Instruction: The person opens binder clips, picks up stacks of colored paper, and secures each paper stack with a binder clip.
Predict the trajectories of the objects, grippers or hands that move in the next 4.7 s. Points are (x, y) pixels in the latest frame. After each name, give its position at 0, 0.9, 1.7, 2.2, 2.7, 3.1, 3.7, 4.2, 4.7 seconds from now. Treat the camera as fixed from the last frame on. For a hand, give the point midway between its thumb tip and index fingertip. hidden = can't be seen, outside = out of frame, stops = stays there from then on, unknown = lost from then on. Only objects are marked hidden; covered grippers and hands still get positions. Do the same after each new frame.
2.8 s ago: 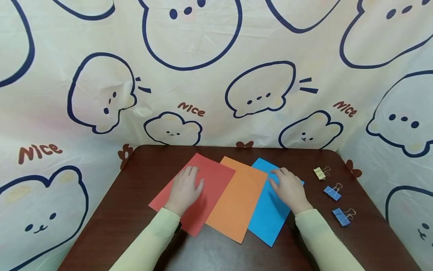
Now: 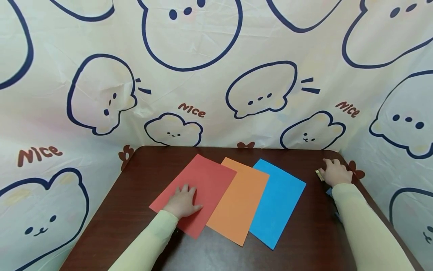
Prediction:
yellow binder clip: (320, 175) (322, 174) (319, 173) (313, 172) (309, 172) stops
right hand: (319, 165) (321, 174) (317, 171) (313, 169) (308, 171) (304, 174) (305, 177) (305, 178) (304, 174)

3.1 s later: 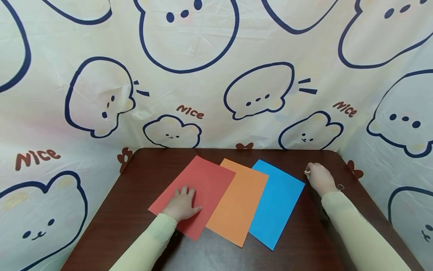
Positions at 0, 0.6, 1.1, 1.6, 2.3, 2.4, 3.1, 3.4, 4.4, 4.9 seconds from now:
yellow binder clip: (307, 173) (306, 173) (306, 173) (308, 174) (309, 175) (309, 175) (309, 174) (308, 173) (286, 172) (277, 176)
right hand: (303, 175) (303, 177) (304, 178) (303, 174) (308, 173) (308, 173) (307, 173) (306, 171) (287, 172) (279, 176)

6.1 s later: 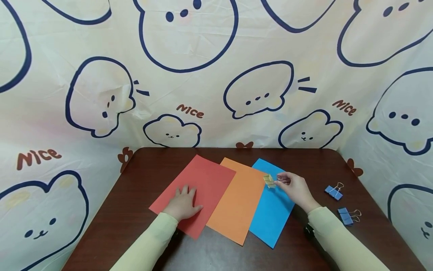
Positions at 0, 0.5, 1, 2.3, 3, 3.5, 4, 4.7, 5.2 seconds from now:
yellow binder clip: (269, 180) (269, 179) (270, 179) (267, 179) (262, 180) (260, 181) (258, 183) stops
left hand: (193, 198) (193, 198) (193, 198) (193, 198) (193, 198) (192, 196) (185, 192) (180, 183) (182, 180)
right hand: (273, 179) (273, 179) (273, 178) (269, 179) (263, 179) (260, 180) (257, 183) stops

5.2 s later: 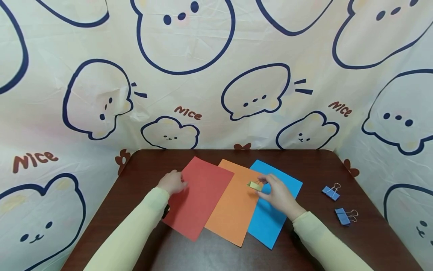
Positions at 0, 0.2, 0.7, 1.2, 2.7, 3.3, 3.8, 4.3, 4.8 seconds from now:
left hand: (180, 182) (181, 179) (182, 176) (184, 175) (178, 175) stops

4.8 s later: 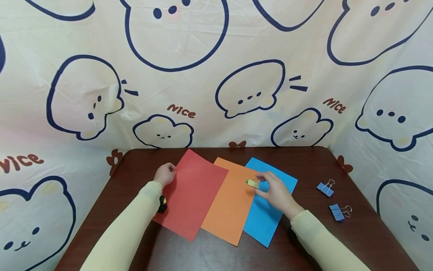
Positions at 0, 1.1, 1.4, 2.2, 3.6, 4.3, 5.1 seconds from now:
yellow binder clip: (252, 183) (251, 183) (252, 182) (252, 180) (242, 164) (233, 160) (226, 161)
red paper stack: (188, 193) (191, 194) (196, 195) (203, 197) (209, 200) (210, 201) (213, 204)
left hand: (172, 172) (171, 174) (174, 176) (177, 181) (182, 183) (183, 185) (185, 188)
right hand: (251, 183) (251, 183) (251, 183) (251, 180) (243, 163) (231, 158) (223, 157)

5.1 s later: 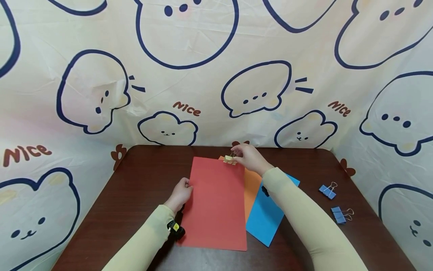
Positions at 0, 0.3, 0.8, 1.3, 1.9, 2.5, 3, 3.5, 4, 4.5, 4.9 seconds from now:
right hand: (227, 156) (226, 154) (224, 155) (222, 158) (222, 159) (222, 159) (221, 158) (223, 157) (230, 162) (237, 168) (238, 170)

